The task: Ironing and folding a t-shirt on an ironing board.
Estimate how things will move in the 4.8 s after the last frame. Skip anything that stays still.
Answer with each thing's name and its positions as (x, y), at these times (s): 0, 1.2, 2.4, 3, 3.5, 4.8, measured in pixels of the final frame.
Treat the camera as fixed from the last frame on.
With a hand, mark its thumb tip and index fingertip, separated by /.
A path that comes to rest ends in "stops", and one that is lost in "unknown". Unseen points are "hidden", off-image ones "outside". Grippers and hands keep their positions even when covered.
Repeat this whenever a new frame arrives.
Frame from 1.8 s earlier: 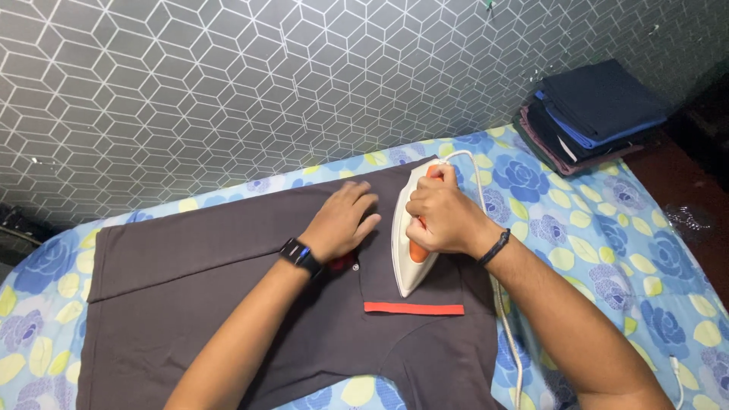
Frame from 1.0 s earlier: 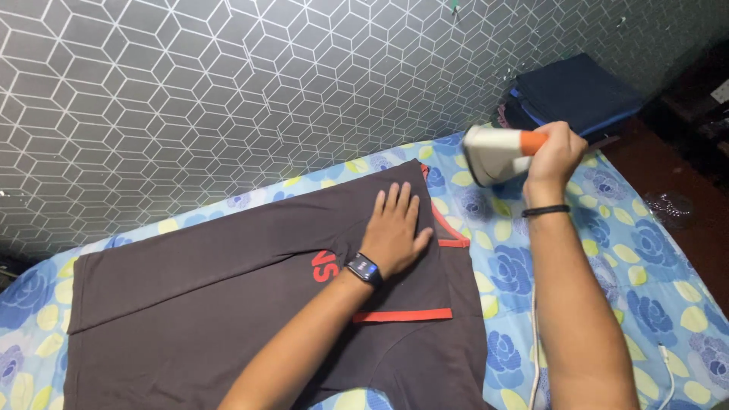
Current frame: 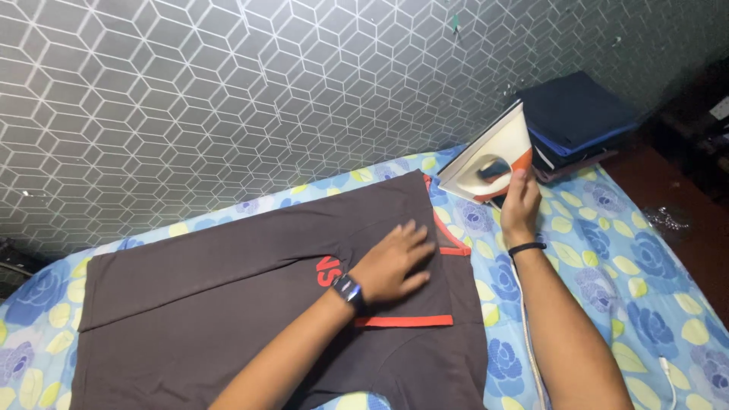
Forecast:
white and orange iron: (492, 162) (493, 162) (493, 162) (493, 162) (493, 162) (394, 229)
dark gray t-shirt with red trim: (279, 298) (262, 309) (273, 301) (271, 312) stops
left hand: (425, 274)/(430, 240) (365, 310)/(375, 297) (341, 221)/(343, 196) (367, 231)/(354, 198) (368, 230)/(355, 198) (348, 263)/(342, 268)
right hand: (522, 168)/(510, 159) (428, 329)/(429, 306) (397, 208)/(400, 187) (373, 224)/(379, 189) (523, 169)/(551, 162) (382, 214)/(377, 211)

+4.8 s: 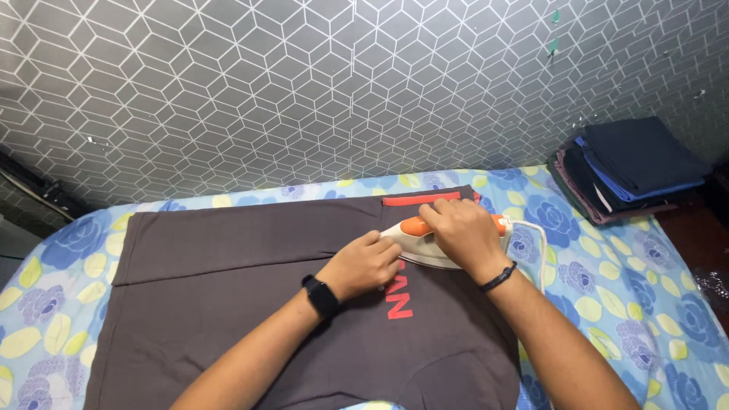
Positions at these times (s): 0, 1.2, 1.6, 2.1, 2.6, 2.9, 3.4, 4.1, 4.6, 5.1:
white and orange iron: (442, 239) (436, 220) (434, 228) (433, 226) (438, 220) (437, 230) (451, 222) (506, 237) (567, 173) (565, 181)
left hand: (392, 264)/(386, 268) (381, 269)/(374, 270) (380, 267)/(375, 267) (382, 269)/(376, 269) (379, 269)/(374, 269) (378, 269)/(375, 267) (372, 268)/(376, 263) (456, 239)/(448, 207) (460, 245)/(452, 205) (461, 245)/(451, 204)
right hand: (434, 222)/(430, 218) (414, 222)/(432, 193) (409, 232)/(431, 208) (409, 231)/(432, 205) (410, 218)/(438, 197) (415, 236)/(435, 211) (422, 216)/(450, 199) (495, 206)/(530, 214) (576, 173)/(590, 179) (574, 195)/(577, 194)

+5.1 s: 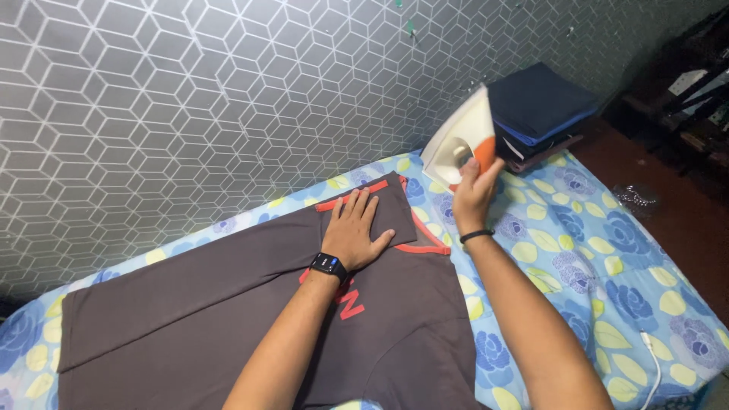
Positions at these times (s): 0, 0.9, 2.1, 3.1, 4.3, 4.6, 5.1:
dark gray t-shirt with red trim: (273, 319) (273, 319) (278, 324) (255, 319) (261, 312) (241, 296) (242, 263)
left hand: (391, 232)/(373, 196) (174, 264)/(170, 246) (66, 304)/(42, 312) (157, 275)/(145, 256) outside outside (65, 304)/(59, 300)
right hand: (473, 157)/(480, 155) (461, 173)/(495, 162) (380, 181)/(391, 163) (311, 198)/(316, 181) (467, 356)/(472, 342) (437, 250)/(430, 243) (366, 158)/(367, 166)

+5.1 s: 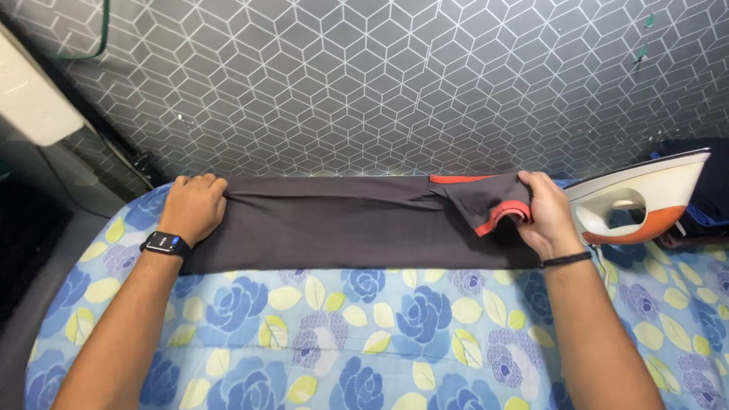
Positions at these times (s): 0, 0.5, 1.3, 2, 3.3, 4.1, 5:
left hand: (222, 197)/(219, 192) (224, 198)/(211, 194) (353, 205)/(353, 199) (438, 246)/(441, 209) (198, 202)/(186, 208) (185, 180)/(177, 182) (188, 179)/(179, 181)
right hand: (525, 173)/(524, 180) (518, 159)/(515, 163) (530, 195)/(541, 172) (460, 220)/(466, 199) (455, 218)/(459, 187) (460, 207)/(465, 182) (490, 150)/(497, 154)

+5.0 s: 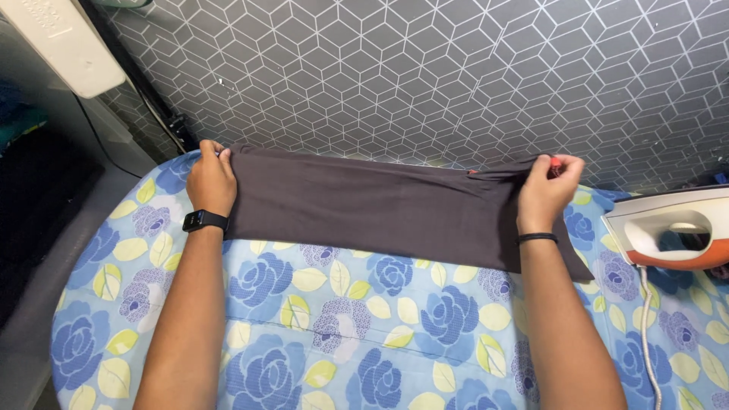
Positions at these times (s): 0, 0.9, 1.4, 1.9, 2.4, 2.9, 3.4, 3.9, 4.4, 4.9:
white and orange iron: (674, 230) (674, 230) (674, 230) (674, 230) (694, 237) (538, 242) (417, 226) (437, 229) (548, 253) (462, 237)
left hand: (225, 149)/(216, 150) (230, 183)/(207, 196) (235, 175)/(207, 180) (325, 191)/(319, 174) (319, 185)/(317, 173) (316, 186)/(314, 171) (315, 186)/(312, 171) (311, 185)/(313, 168) (313, 185)/(313, 169) (274, 173)/(275, 159)
right hand: (546, 155)/(553, 160) (555, 233)/(579, 246) (539, 228)/(556, 232) (505, 210)/(517, 189) (688, 259)/outside (572, 225)/(562, 215) (408, 205)/(404, 198) (418, 200)/(433, 208) (542, 219)/(557, 231) (447, 206)/(460, 212)

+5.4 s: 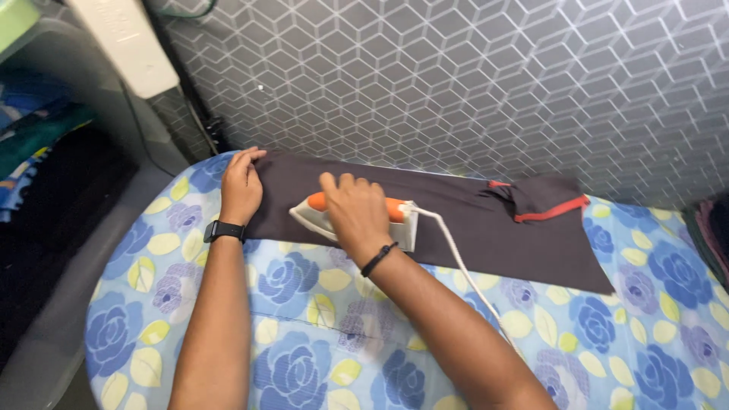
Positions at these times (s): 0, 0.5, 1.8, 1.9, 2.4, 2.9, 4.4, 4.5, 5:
white and orange iron: (353, 220) (287, 212) (337, 194) (344, 196) (443, 214) (539, 244) (573, 256) (565, 246) (548, 242)
left hand: (250, 164)/(262, 154) (218, 173)/(218, 184) (281, 170)/(274, 165) (293, 174)/(275, 160) (301, 179)/(276, 158) (301, 181)/(276, 159) (464, 256)/(468, 216) (463, 254)/(460, 209) (446, 241)/(438, 208)
right hand: (336, 197)/(333, 189) (262, 208)/(259, 191) (300, 170)/(321, 158) (310, 169)/(331, 158) (417, 187)/(440, 182) (520, 216)/(549, 220) (547, 239)/(576, 230) (536, 227)/(569, 222) (524, 229)/(561, 228)

